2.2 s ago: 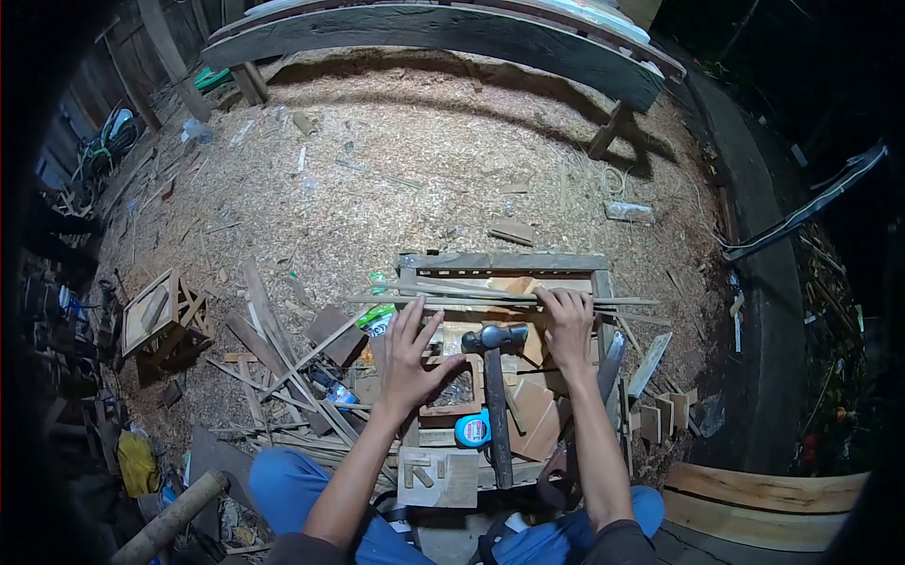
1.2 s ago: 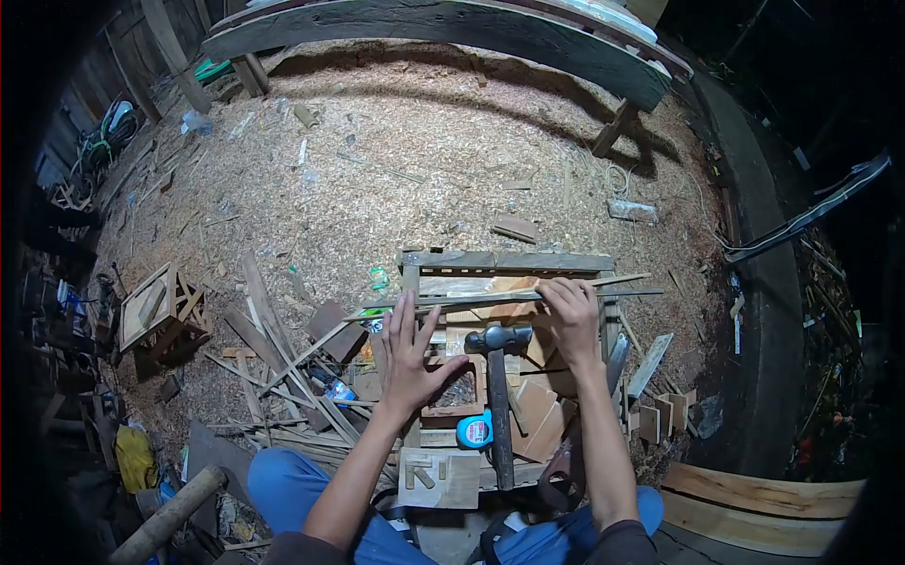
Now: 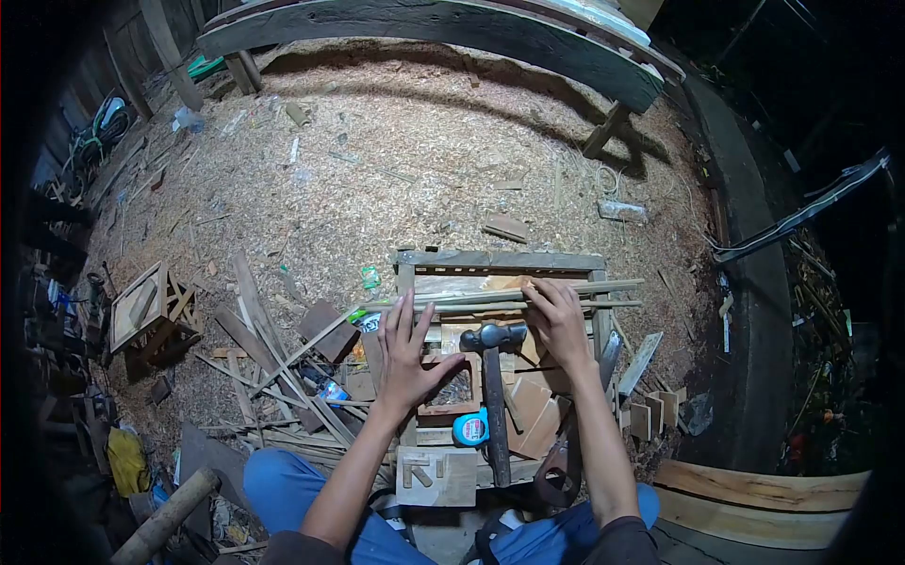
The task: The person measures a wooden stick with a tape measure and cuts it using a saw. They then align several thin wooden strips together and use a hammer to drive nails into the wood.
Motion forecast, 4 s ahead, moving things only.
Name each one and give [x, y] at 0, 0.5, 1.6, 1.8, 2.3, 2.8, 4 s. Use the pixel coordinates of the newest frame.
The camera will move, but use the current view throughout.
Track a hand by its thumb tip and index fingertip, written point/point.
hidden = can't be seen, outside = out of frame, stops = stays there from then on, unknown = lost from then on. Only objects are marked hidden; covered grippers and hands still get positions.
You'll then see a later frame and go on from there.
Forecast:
short wooden stick: [512, 410] [512, 410] hidden hidden hidden [539, 411] [582, 480]
left hand: [460, 359]/[431, 302] [459, 359]/[434, 305] [431, 514]/[445, 458] [449, 512]/[476, 452] [476, 500]/[474, 427] [507, 460]/[517, 425] [559, 485]/[571, 469]
right hand: [533, 315]/[528, 289] [555, 370]/[559, 343] [480, 497]/[488, 461] [511, 475]/[523, 443] [512, 439]/[528, 410] [562, 422]/[560, 414] [583, 488]/[593, 473]

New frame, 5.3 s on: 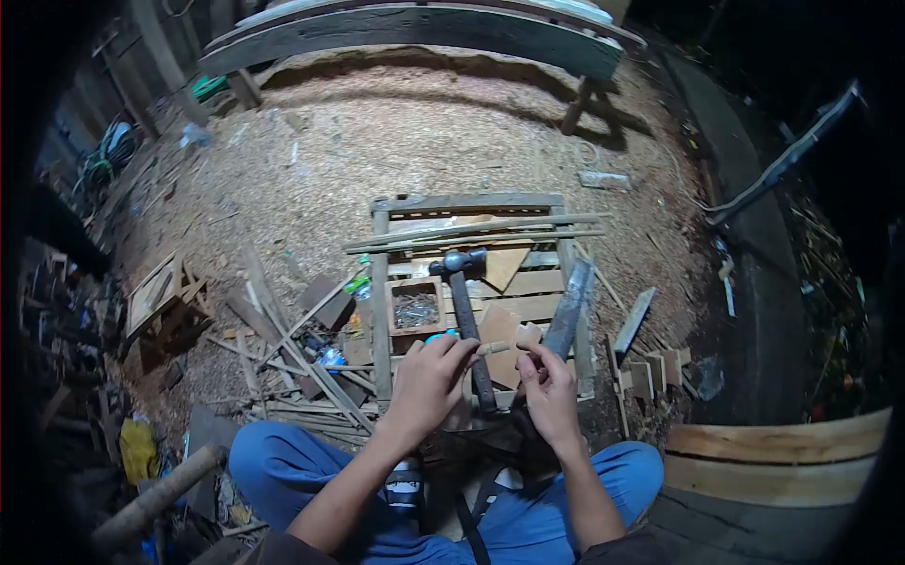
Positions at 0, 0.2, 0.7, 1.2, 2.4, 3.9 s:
short wooden stick: [492, 349] [496, 334] [548, 363] [545, 354] [574, 398] [576, 400]
hand saw with brown handle: [560, 336] [560, 336] [557, 343] [620, 389] [602, 386] [608, 395]
left hand: [469, 364]/[474, 345] [486, 344]/[486, 332] [537, 369]/[539, 355] [544, 372]/[551, 358] [568, 386]/[591, 366] [569, 391]/[588, 369]
right hand: [522, 359]/[521, 350] [535, 389]/[550, 370] [521, 435]/[540, 392] [602, 436]/[620, 424] [589, 462]/[596, 449] [609, 466]/[609, 462]

